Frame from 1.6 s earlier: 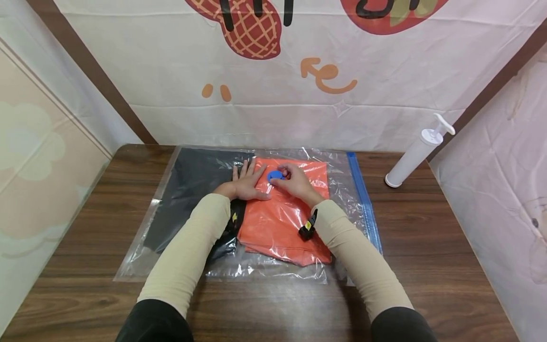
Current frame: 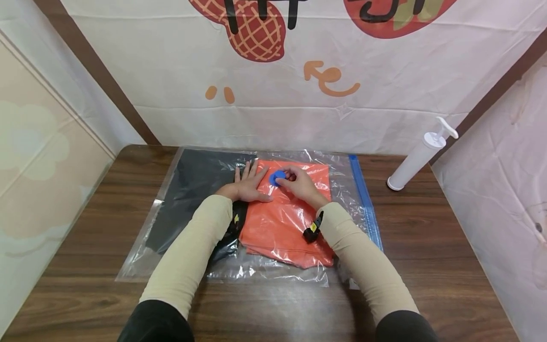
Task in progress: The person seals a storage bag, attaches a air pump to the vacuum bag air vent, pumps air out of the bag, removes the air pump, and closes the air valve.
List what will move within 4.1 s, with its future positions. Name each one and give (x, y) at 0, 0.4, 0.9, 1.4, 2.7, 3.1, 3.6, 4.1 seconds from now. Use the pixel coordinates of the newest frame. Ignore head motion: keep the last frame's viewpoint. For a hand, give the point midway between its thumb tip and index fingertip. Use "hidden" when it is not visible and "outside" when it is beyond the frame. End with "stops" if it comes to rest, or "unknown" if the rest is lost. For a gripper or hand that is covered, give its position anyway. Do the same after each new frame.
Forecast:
blue valve cap: (279, 176) (283, 173) (299, 170) (341, 178) (389, 204) stops
right hand: (267, 175) (268, 171) (285, 171) (326, 178) (377, 205) (377, 205) (399, 179) (403, 155)

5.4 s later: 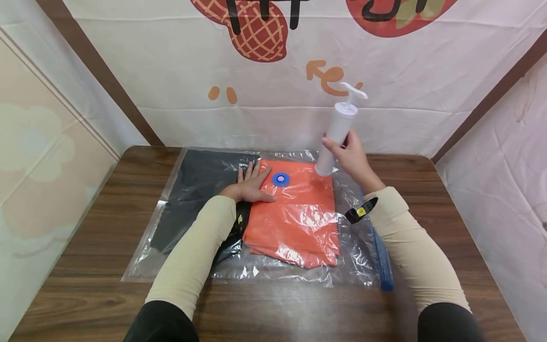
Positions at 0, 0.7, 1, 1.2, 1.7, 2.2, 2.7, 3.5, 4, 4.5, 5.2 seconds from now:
white hand air pump: (337, 136) (290, 147) (287, 148) stops
left hand: (261, 181) (262, 181) (262, 181) (261, 181) (261, 181) (260, 177) (253, 169) (269, 166) (270, 166) (271, 160) (273, 156)
right hand: (316, 134) (271, 145) (267, 146) (266, 147) (265, 147) (265, 147) (265, 148) (266, 148) (274, 129) (273, 131) (274, 125)

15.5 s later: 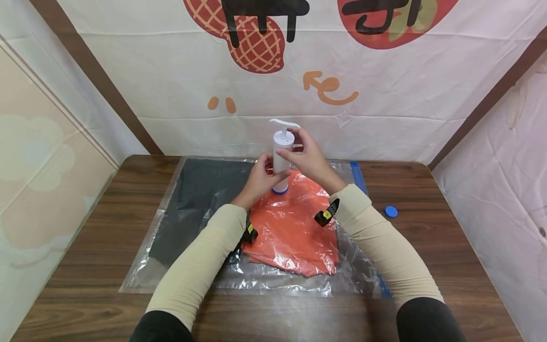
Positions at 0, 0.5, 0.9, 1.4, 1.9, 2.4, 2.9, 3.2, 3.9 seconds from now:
left hand: (273, 163) (273, 164) (273, 164) (274, 165) (276, 163) (278, 161) (282, 153) stops
right hand: (271, 140) (271, 140) (271, 138) (271, 144) (275, 130) (270, 130) (269, 133) (267, 133) (268, 74)

